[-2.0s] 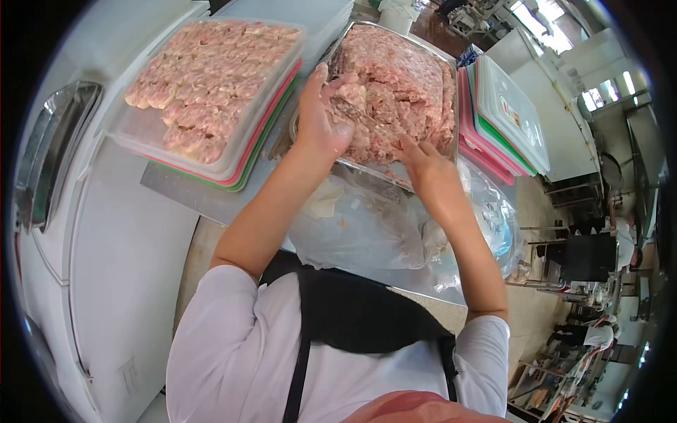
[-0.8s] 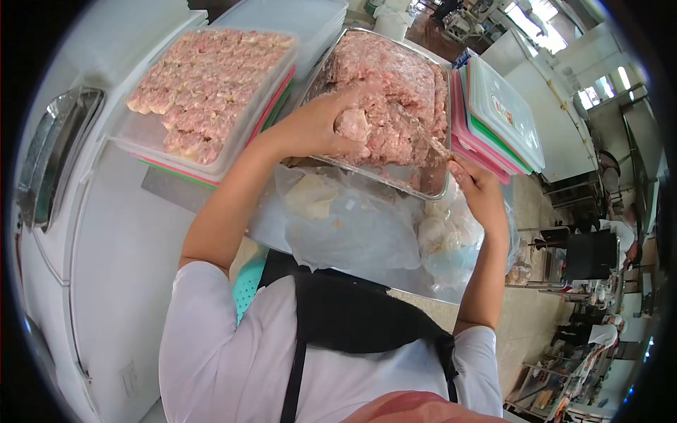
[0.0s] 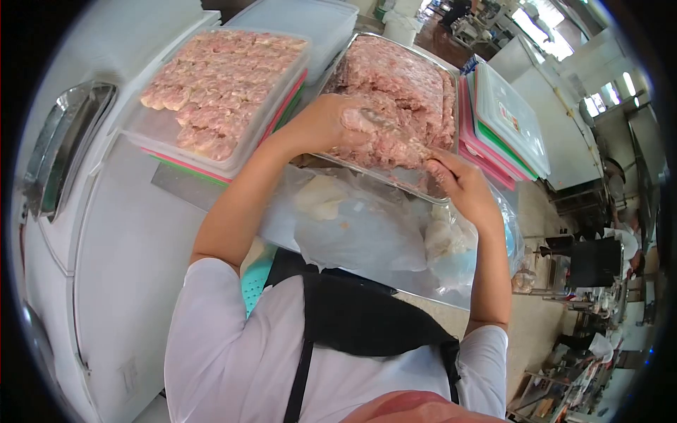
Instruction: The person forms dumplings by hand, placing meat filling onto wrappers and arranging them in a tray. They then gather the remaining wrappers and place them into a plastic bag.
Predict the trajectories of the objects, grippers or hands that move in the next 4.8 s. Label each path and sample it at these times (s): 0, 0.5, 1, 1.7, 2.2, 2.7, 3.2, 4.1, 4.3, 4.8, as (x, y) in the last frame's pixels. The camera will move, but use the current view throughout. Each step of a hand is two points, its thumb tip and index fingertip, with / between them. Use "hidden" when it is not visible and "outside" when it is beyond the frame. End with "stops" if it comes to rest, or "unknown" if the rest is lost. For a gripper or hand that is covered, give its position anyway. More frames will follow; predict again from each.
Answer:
flat filling spatula: (400, 135) (396, 141) (404, 156) (405, 153) (403, 182) (421, 154) (392, 175) (423, 160) (450, 155) (401, 145)
meat-filled dumpling: (358, 119) (154, 108) (168, 121) hidden hidden hidden hidden hidden hidden hidden
round dumpling wrapper: hidden hidden hidden hidden (332, 193) (342, 196) (348, 203) (362, 176) (382, 124) (367, 122)
left hand: (368, 142)/(367, 120) (156, 126)/(152, 101) (170, 131)/(166, 86) (313, 181)/(326, 159) (327, 207)/(335, 194) (336, 201)/(337, 199) (336, 207)/(335, 192) (357, 165)/(366, 152) (372, 119)/(380, 119) (333, 88)/(371, 93)
right hand: (432, 167)/(431, 151) (416, 161)/(414, 153) (411, 163)/(412, 158) (436, 171)/(435, 163) (436, 192)/(441, 192) (444, 165)/(454, 168) (409, 180)/(414, 182) (441, 175)/(432, 189) (450, 151)/(433, 163) (428, 180)/(428, 161)

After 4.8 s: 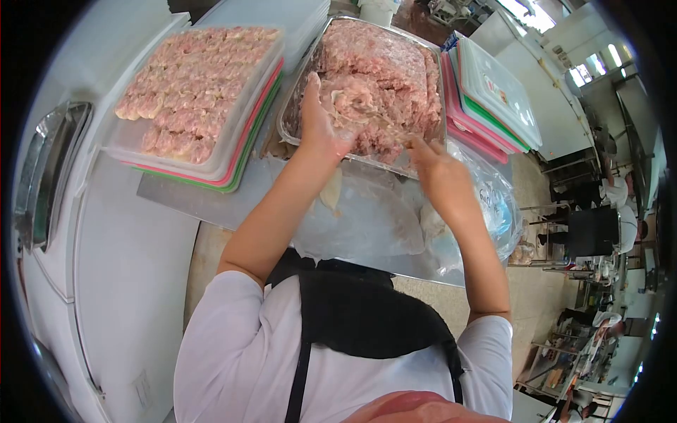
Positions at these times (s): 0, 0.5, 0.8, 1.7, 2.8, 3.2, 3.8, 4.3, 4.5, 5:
flat filling spatula: (387, 126) (404, 96) (411, 123) (416, 127) (396, 131) (389, 132) (395, 122) (394, 133) (390, 130) (405, 107)
round dumpling wrapper: (349, 106) (335, 86) (357, 104) (340, 111) (350, 116) (347, 118) (130, 118) (141, 115) (141, 118) hidden
left hand: (310, 74)/(350, 76) (337, 78)/(346, 63) (368, 127)/(379, 72) (355, 133)/(359, 88) (361, 142)/(361, 109) (365, 145)/(360, 112) (134, 131)/(123, 97) (149, 122)/(139, 82) (143, 127)/(138, 86) (129, 117)/(129, 79)
right hand: (418, 160)/(416, 140) (431, 126)/(427, 117) (435, 147)/(428, 143) (442, 149)/(440, 142) (436, 160)/(434, 146) (433, 165)/(430, 147) (406, 139)/(403, 132) (403, 145)/(400, 138) (401, 146)/(400, 139) (431, 134)/(427, 125)

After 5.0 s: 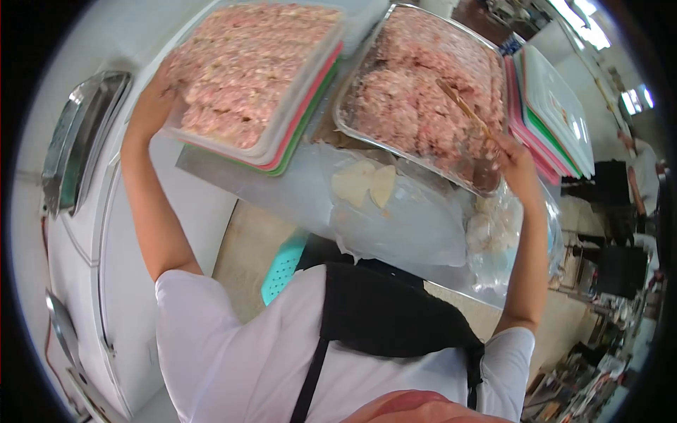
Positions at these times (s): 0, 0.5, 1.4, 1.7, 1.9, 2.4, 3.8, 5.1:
flat filling spatula: (470, 112) (477, 171) (458, 163) (477, 106) (452, 118) (437, 123) (472, 127) (465, 123)
round dumpling wrapper: (382, 185) (382, 187) (381, 168) (441, 103) (423, 93) (400, 83) (397, 103) (173, 84)
left hand: (170, 90)/(170, 52) (374, 195)/(391, 186) (383, 154)/(393, 146) (430, 77)/(444, 81) (391, 61)/(433, 69) (375, 50)/(411, 62) (414, 121)/(423, 85) (176, 104)/(170, 76)
right hand: (493, 146)/(489, 135) (503, 174)/(516, 182) (478, 171)/(470, 178) (490, 138)/(474, 135) (474, 155)/(476, 140) (466, 164)/(467, 143) (496, 160)/(496, 148) (479, 147)/(479, 134)

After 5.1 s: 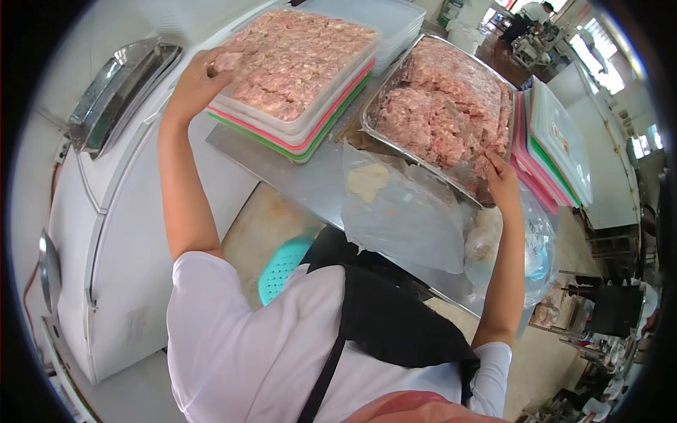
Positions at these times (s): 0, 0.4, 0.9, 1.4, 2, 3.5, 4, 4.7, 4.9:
flat filling spatula: (472, 140) (456, 135) (454, 136) (468, 144) (472, 174) (478, 191) (474, 183) (443, 153) (431, 157)
round dumpling wrapper: (367, 180) (367, 180) (367, 180) (385, 179) (409, 179) (405, 191) (416, 187) (401, 194) (401, 181)
left hand: (234, 74)/(231, 51) (234, 82)/(233, 46) (230, 84)/(236, 61) (379, 187)/(391, 174) (403, 181)/(411, 175) (404, 192)/(411, 187) (415, 192)/(430, 186) (407, 192)/(413, 191) (404, 179)/(412, 177)
right hand: (482, 161)/(484, 151) (474, 155)/(477, 149) (473, 156)/(474, 149) (490, 166)/(492, 159) (504, 177)/(512, 186) (499, 200)/(510, 210) (493, 191)/(504, 199) (458, 161)/(466, 166) (442, 161)/(450, 171)

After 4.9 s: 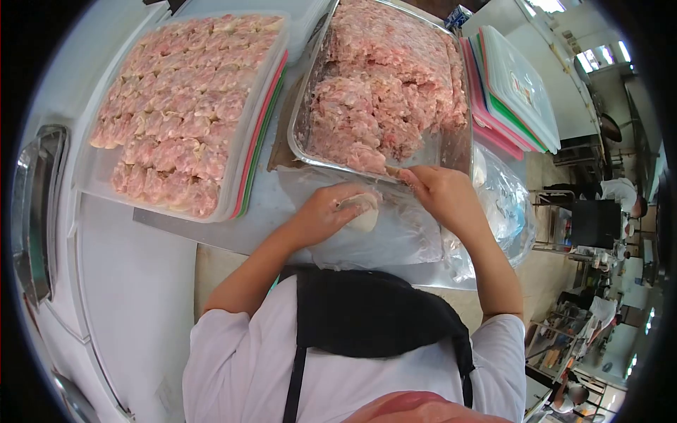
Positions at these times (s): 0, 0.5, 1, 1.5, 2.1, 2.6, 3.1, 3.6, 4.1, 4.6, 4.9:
flat filling spatula: (389, 170) (378, 162) (427, 128) (412, 134) (421, 156) (438, 148) (428, 155) (426, 123) (416, 113) (407, 124) (406, 122)
round dumpling wrapper: (362, 211) (352, 218) (394, 111) (374, 92) (381, 131) (370, 126) (380, 130) (242, 111) (102, 147) (103, 141) (106, 134)
left hand: (365, 208)/(372, 199) (359, 204)/(368, 199) (351, 74)/(400, 82) (343, 56)/(378, 67) (397, 166)/(413, 124) (388, 159)/(385, 110) (393, 159)/(399, 117) (281, 159)/(268, 92) (106, 171)/(90, 126) (111, 163)/(97, 115) (108, 162)/(96, 116)
right hand: (405, 176)/(416, 181) (402, 168)/(399, 164) (445, 161)/(445, 144) (451, 179)/(452, 153) (458, 195)/(452, 171) (461, 171)/(458, 158) (471, 193)/(473, 172) (453, 162)/(441, 151) (436, 145)/(426, 142) (428, 153)/(420, 148) (428, 153)/(421, 145)

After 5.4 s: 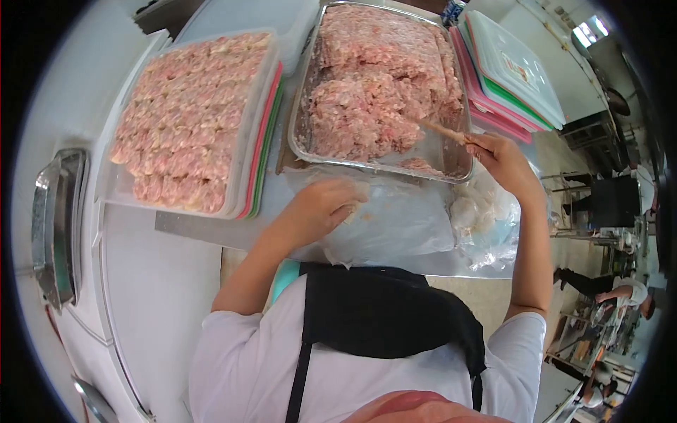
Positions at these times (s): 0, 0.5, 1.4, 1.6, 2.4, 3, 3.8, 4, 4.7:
flat filling spatula: (440, 130) (434, 164) (424, 144) (413, 164) (401, 114) (407, 100) (401, 127) (430, 115) (426, 139)
round dumpling wrapper: (347, 209) (351, 194) (345, 198) (345, 214) (356, 99) (350, 88) (345, 107) (348, 117) (346, 116)
left hand: (350, 209)/(357, 195) (362, 199)/(361, 190) (342, 189)/(350, 185) (350, 202)/(356, 198) (305, 78)/(353, 74) (376, 106)/(361, 63) (360, 129)/(343, 94) (370, 143)/(360, 90) (373, 147)/(368, 113)
right hand: (470, 145)/(469, 136) (470, 167)/(481, 172) (456, 149)/(469, 153) (430, 169)/(441, 174) (443, 154)/(441, 136) (454, 144)/(448, 139) (430, 147)/(428, 135) (462, 146)/(459, 131) (452, 154)/(453, 144)

